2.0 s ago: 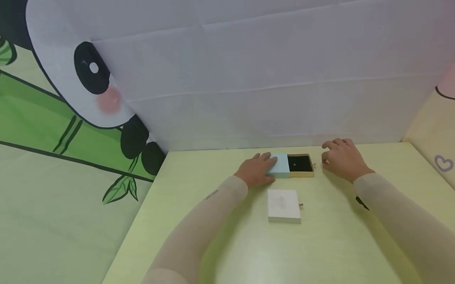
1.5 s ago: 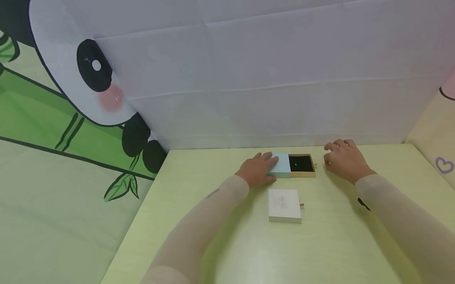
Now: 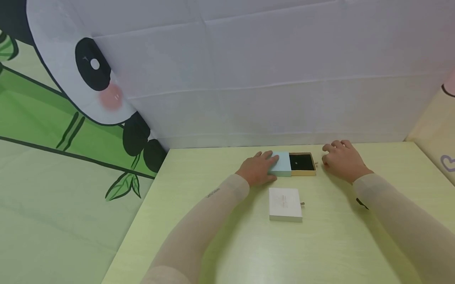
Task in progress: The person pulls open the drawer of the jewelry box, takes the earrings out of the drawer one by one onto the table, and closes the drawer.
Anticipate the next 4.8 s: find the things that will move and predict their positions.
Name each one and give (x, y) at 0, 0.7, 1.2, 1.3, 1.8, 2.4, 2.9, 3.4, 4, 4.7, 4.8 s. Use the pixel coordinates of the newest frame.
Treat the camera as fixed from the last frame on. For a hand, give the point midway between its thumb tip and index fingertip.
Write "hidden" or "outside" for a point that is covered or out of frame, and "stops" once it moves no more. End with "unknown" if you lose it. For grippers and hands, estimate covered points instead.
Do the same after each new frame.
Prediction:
right hand: (319, 164) (319, 162) (315, 161) (313, 161) (310, 160) (307, 159) (303, 158) (299, 158) (293, 160) stops

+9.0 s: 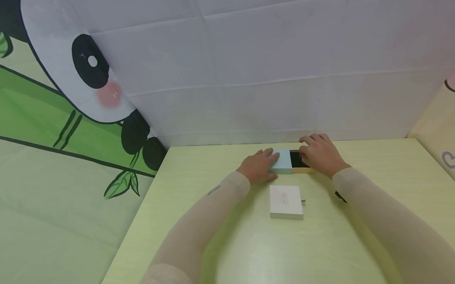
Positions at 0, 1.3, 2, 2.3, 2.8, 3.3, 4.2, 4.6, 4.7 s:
small earring: (301, 155) (311, 154) (318, 154) (320, 154) (324, 156) (326, 159) (327, 162) stops
right hand: (295, 154) (306, 153) (313, 152) (315, 152) (320, 154) (323, 156) (324, 164) stops

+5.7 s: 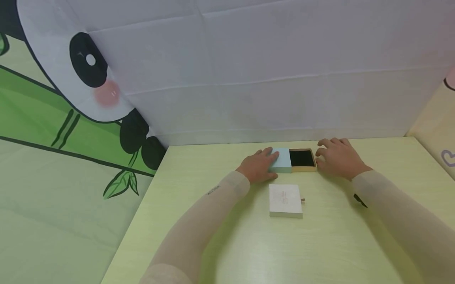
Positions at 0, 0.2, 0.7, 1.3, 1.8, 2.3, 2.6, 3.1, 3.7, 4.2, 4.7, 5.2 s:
right hand: (310, 160) (310, 162) (310, 164) (311, 164) (310, 161) (311, 161) (309, 161) (306, 161) (303, 161) (301, 161) (299, 161) (296, 161)

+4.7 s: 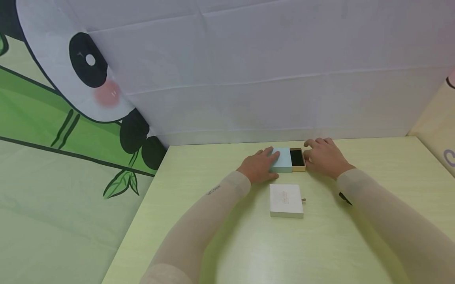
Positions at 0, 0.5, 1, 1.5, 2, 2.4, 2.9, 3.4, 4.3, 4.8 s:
left hand: (272, 164) (272, 164) (272, 164) (272, 164) (272, 164) (272, 164) (272, 165) (273, 163) (278, 205) (275, 203)
right hand: (299, 161) (297, 161) (294, 161) (288, 161) (286, 161) (286, 161) (286, 162) (293, 165) (300, 202) (296, 205)

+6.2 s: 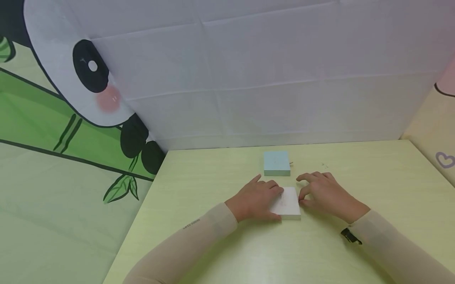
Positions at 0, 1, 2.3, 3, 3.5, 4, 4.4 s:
black-lined drawer of the white jewelry box: hidden (299, 205) (303, 201) (304, 201) (305, 201) (307, 201) (309, 202)
right hand: (293, 204) (297, 207) (302, 204) (304, 204) (307, 204) (311, 204) (314, 203)

